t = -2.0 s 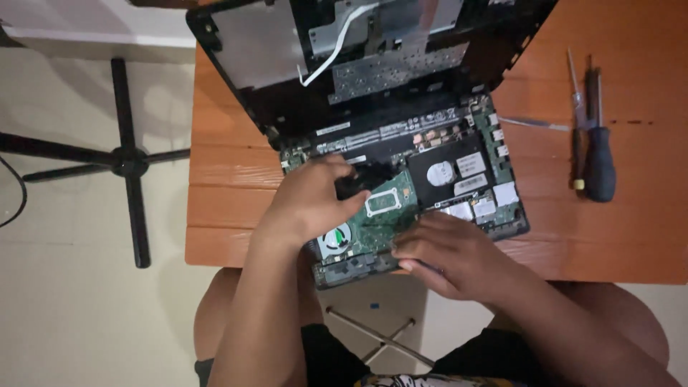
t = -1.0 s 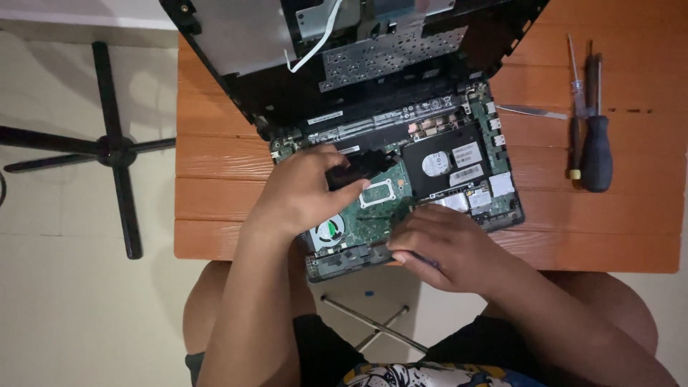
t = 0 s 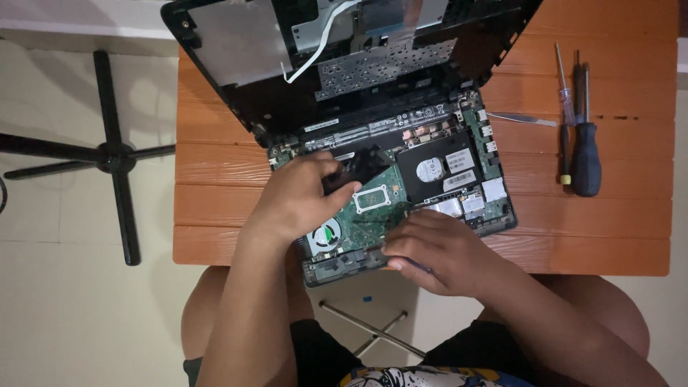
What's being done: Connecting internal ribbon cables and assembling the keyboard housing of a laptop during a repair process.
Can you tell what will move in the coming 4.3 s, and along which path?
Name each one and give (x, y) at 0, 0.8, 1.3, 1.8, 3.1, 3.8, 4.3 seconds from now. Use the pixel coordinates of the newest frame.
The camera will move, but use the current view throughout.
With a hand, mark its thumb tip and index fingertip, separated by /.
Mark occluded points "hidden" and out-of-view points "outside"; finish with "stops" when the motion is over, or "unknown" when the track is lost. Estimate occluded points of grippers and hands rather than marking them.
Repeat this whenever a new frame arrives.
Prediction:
small purple-handled screwdriver: (402, 256) (412, 223) (399, 232) (405, 229) (379, 263) stops
left hand: (355, 187)/(344, 189) (347, 175)/(344, 177) (349, 178)/(346, 173) (351, 177)/(343, 180) (346, 173)/(339, 184) stops
right hand: (390, 264)/(382, 257) (401, 226)/(391, 218) (394, 236)/(379, 227) (397, 234)/(383, 227) (371, 268)/(357, 255) stops

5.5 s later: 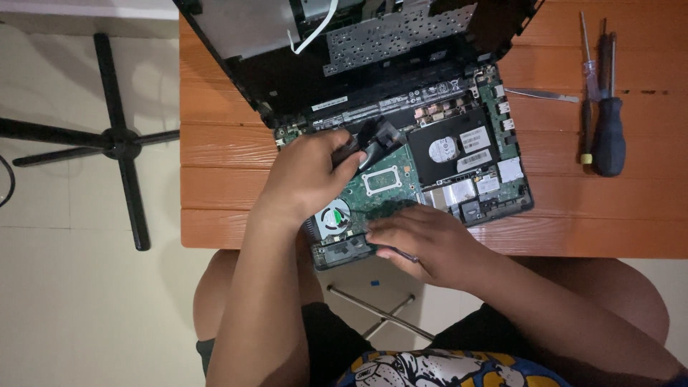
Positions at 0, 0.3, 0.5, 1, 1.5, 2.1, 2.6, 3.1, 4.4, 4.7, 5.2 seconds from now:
small purple-handled screwdriver: (388, 247) (389, 248) (388, 249) (390, 249) (389, 250) (387, 249) (388, 249) (386, 248) (387, 248) (399, 244) (417, 230)
right hand: (381, 252)/(365, 239) (381, 254)/(365, 239) (381, 253)/(366, 241) (380, 254)/(367, 242) (380, 255)/(367, 241) (380, 255)/(366, 241) (381, 256)/(368, 243) (381, 254)/(367, 240) (380, 255)/(368, 242) (388, 251)/(377, 238) (403, 232)/(395, 226)

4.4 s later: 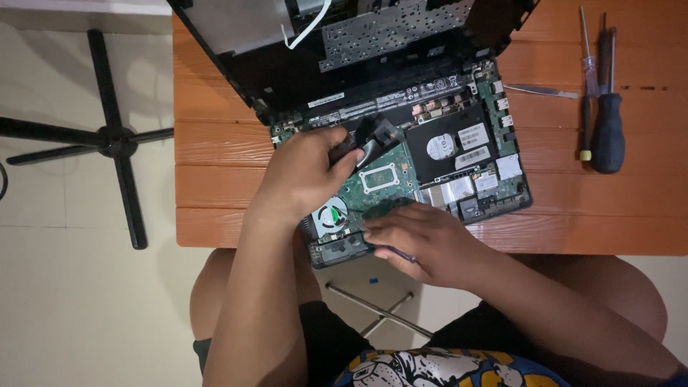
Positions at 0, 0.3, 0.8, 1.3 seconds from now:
small purple-handled screwdriver: (385, 246) (397, 242) (415, 227) (415, 223)
right hand: (377, 253)/(366, 240) (385, 249)/(375, 236) (401, 230)/(393, 224) (401, 224)/(395, 221)

